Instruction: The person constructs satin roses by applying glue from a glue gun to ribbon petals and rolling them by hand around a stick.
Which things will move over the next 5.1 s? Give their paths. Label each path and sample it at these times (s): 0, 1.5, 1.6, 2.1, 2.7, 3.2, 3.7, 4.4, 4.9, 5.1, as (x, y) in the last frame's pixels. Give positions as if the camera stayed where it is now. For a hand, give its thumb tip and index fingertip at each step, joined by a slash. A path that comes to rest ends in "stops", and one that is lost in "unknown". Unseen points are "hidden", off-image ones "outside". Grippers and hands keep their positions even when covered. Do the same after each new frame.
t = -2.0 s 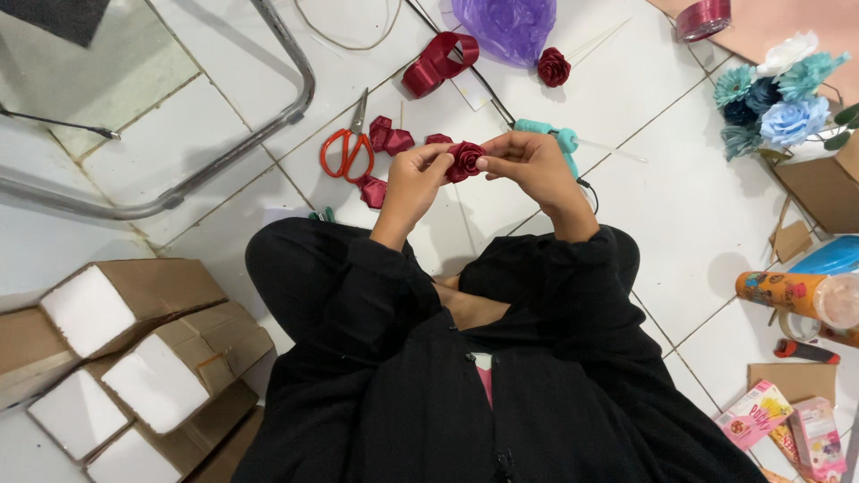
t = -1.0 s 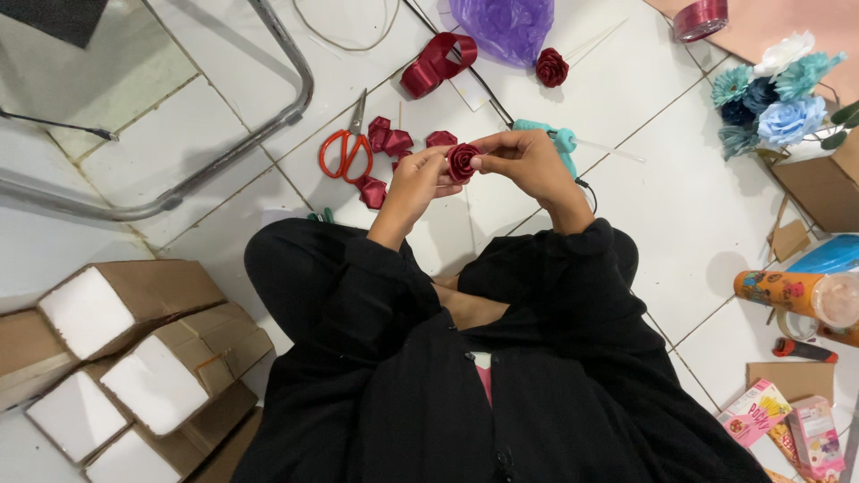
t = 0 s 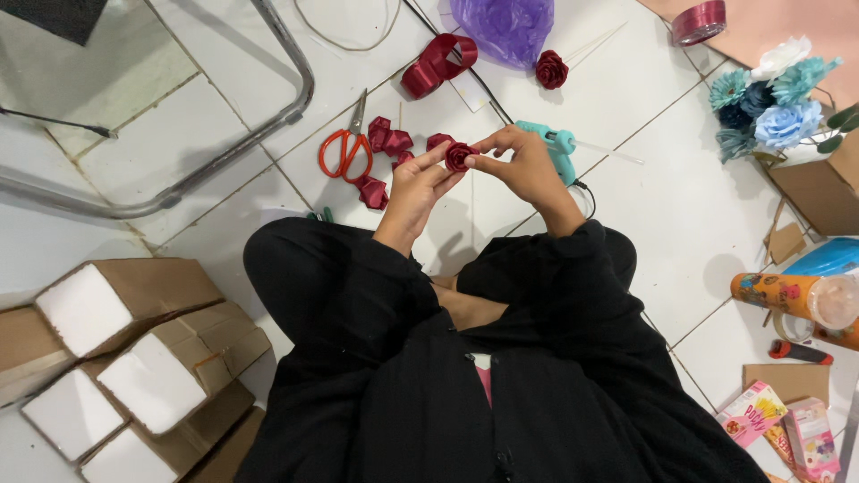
red satin rose on a stick: (458, 157) (462, 159) (463, 158) (455, 163) (477, 156) (458, 166) stops
teal glue gun: (554, 141) (554, 141) (554, 141) (554, 141) (554, 141) (554, 140) (574, 126) (561, 149) (549, 135) (539, 133)
red satin petal: (438, 141) (438, 141) (438, 141) (438, 141) (439, 134) (449, 124) (482, 122) (482, 127) (423, 178) (423, 178)
left hand: (450, 168)/(454, 141) (434, 135)/(464, 146) (433, 132)/(464, 145) (419, 159)/(419, 143) (426, 143)/(427, 137) (439, 142)/(436, 138) (476, 131)/(463, 104) (483, 129)/(477, 115) (377, 143)/(368, 128) (376, 150)/(370, 135)
right hand: (468, 162)/(472, 148) (468, 166)/(470, 138) (466, 166)/(468, 140) (456, 163)/(463, 144) (477, 153)/(480, 137) (545, 164)/(583, 142) (547, 151)/(550, 144) (542, 164)/(561, 183) (528, 153)/(531, 148) (522, 150)/(523, 149)

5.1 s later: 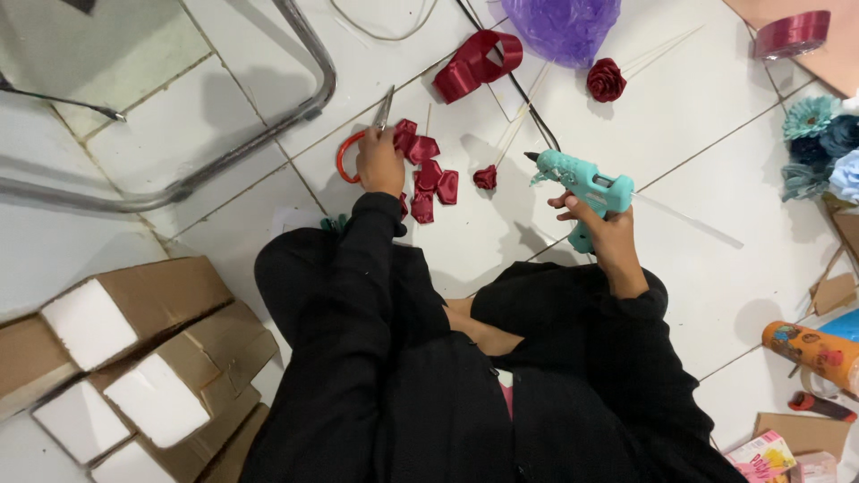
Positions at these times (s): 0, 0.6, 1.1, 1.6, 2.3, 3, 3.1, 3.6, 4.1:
teal glue gun: (587, 184) (572, 192) (573, 211) (574, 229) (577, 225) (581, 218) stops
red satin petal: (404, 134) (430, 155) (461, 170) (495, 157) (503, 160) (514, 172) (515, 174) stops
left hand: (399, 152)/(393, 135) (426, 163)/(427, 156) (463, 158)/(462, 155) (490, 167)/(477, 141) (498, 173)/(489, 152) (507, 181)/(501, 161) (510, 185)/(506, 164) (514, 189)/(513, 168) (514, 187)/(514, 166)
right hand: (563, 195)/(564, 190) (548, 205)/(552, 197) (540, 223)/(549, 216) (552, 235)/(566, 246) (555, 229)/(571, 242) (560, 223)/(580, 241) (558, 220)/(580, 241) stops

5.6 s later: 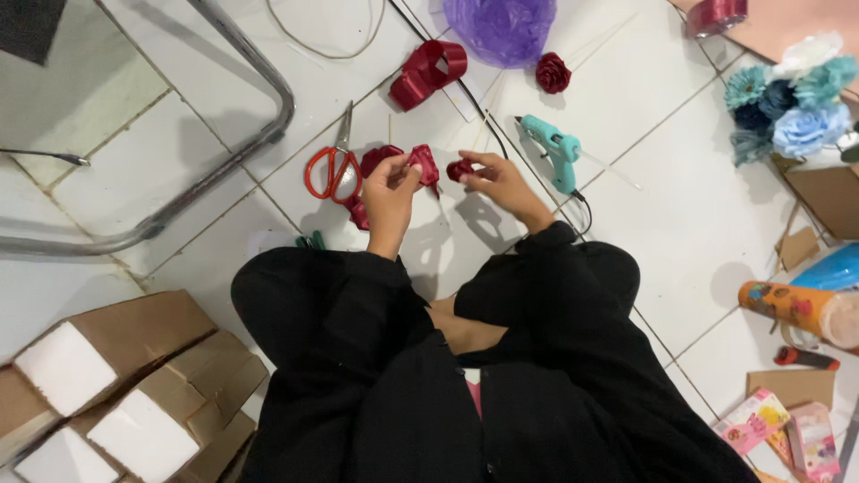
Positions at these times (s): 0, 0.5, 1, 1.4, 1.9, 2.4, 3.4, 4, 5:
red satin rose on a stick: (459, 169) (483, 177) (485, 173) (496, 168) (485, 178) (481, 183) (468, 186) (463, 190) (457, 193)
red satin petal: (424, 165) (451, 177) (441, 187) (439, 188) (449, 185) (449, 192) (452, 197) (452, 204) hidden
left hand: (417, 168)/(410, 156) (444, 180)/(439, 168) (435, 188)/(429, 172) (430, 188)/(431, 182) (444, 188)/(441, 180) (447, 188)/(442, 189) (450, 193)/(442, 187) (444, 200)/(456, 177) (436, 203)/(454, 179)
right hand: (459, 183)/(459, 151) (497, 178)/(490, 162) (491, 188)/(490, 151) (505, 173)/(499, 167) (490, 189)/(494, 159) (487, 192)/(489, 172) (474, 197)/(477, 177) (467, 197)/(472, 176) (459, 199)/(468, 180)

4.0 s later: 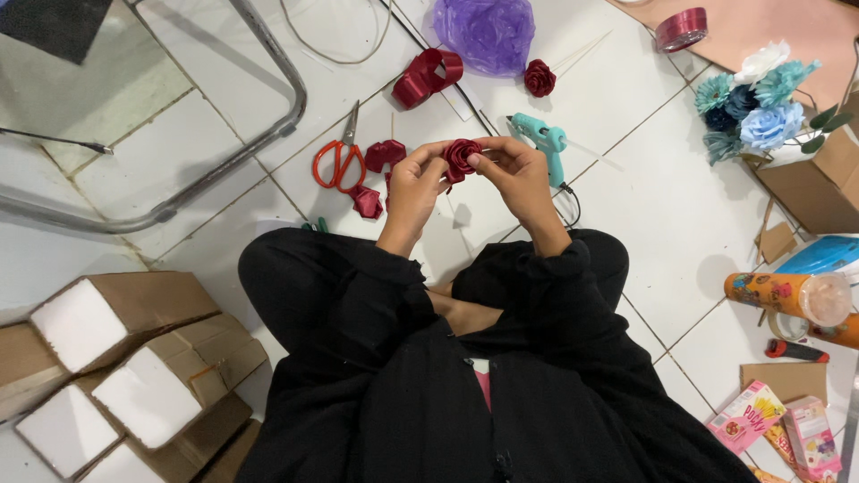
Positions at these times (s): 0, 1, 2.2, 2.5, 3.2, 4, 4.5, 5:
red satin rose on a stick: (462, 157) (457, 160) (463, 165) (464, 159) (466, 145) (457, 153) (458, 174) (458, 174)
left hand: (445, 161)/(456, 141) (438, 165)/(454, 145) (445, 165)/(456, 146) (460, 172)/(458, 147) (442, 191)/(429, 156) (381, 175)/(369, 157) (399, 181)/(387, 169) (394, 162)/(398, 155)
right hand: (466, 159)/(470, 142) (458, 160)/(466, 144) (460, 174)/(461, 148) (457, 171)/(463, 142) (474, 142)/(472, 134) (456, 153)/(456, 140) (497, 161)/(497, 155) (530, 154)/(543, 151)

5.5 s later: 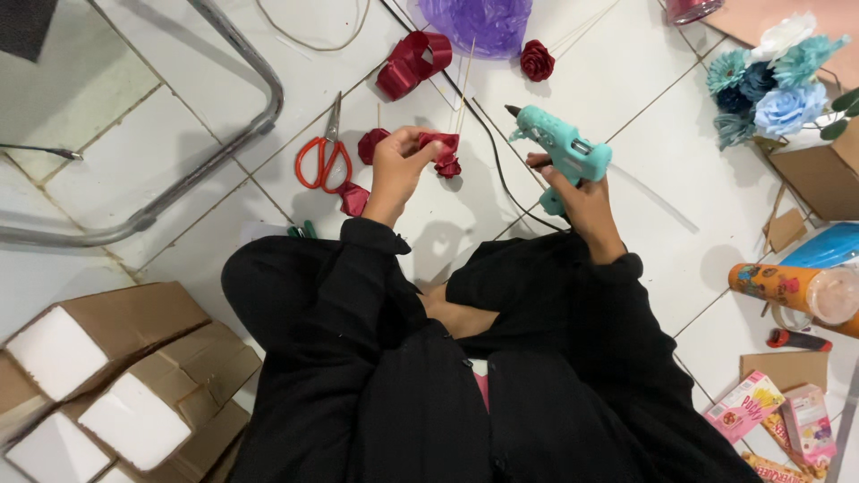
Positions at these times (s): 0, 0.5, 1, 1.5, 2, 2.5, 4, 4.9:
red satin rose on a stick: (448, 168) (448, 168) (448, 168) (448, 168) (448, 168) (448, 168) (448, 168) (454, 151)
teal glue gun: (564, 146) (552, 175) (532, 187) (529, 183) (532, 180) (536, 174) (539, 123) (544, 145)
red satin petal: (439, 145) (455, 144) (450, 139) (450, 140) (454, 139) (463, 147) (432, 149) (413, 152)
left hand: (445, 145)/(437, 134) (454, 155)/(441, 138) (450, 147)/(445, 131) (448, 149)/(443, 132) (452, 151)/(448, 133) (463, 157)/(459, 140) (428, 155)/(430, 135) (407, 151)/(402, 138)
right hand: (538, 167)/(536, 156) (529, 192)/(526, 193) (506, 196)/(518, 234) (510, 197)/(518, 226) (512, 191)/(516, 215) (516, 186)/(519, 210) (509, 131)/(533, 136) (452, 164)/(450, 133)

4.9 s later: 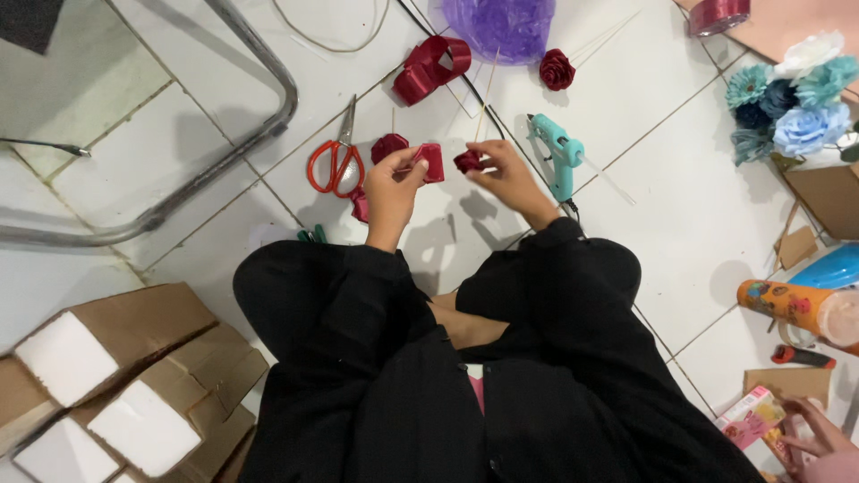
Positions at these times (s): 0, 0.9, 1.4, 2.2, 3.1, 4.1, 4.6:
red satin rose on a stick: (468, 161) (552, 120) (534, 86) (509, 163) (495, 178) (480, 185) (476, 187)
red satin petal: (428, 162) (437, 174) (439, 156) (457, 162) (469, 178) (465, 185) hidden
purple plastic bag: (498, 26) (488, 91) (483, 63) hidden (404, 32) stops
left hand: (424, 163)/(419, 150) (435, 171)/(429, 164) (437, 153)/(431, 150) (454, 163)/(448, 159) (466, 177)/(465, 172) (458, 174)/(462, 153) (453, 175)/(467, 165)
right hand: (467, 175)/(467, 144) (560, 119)/(552, 107) (540, 85)/(538, 77) (520, 165)/(515, 147) (501, 179)/(493, 166) (489, 183)/(483, 167) (482, 183)/(482, 164)

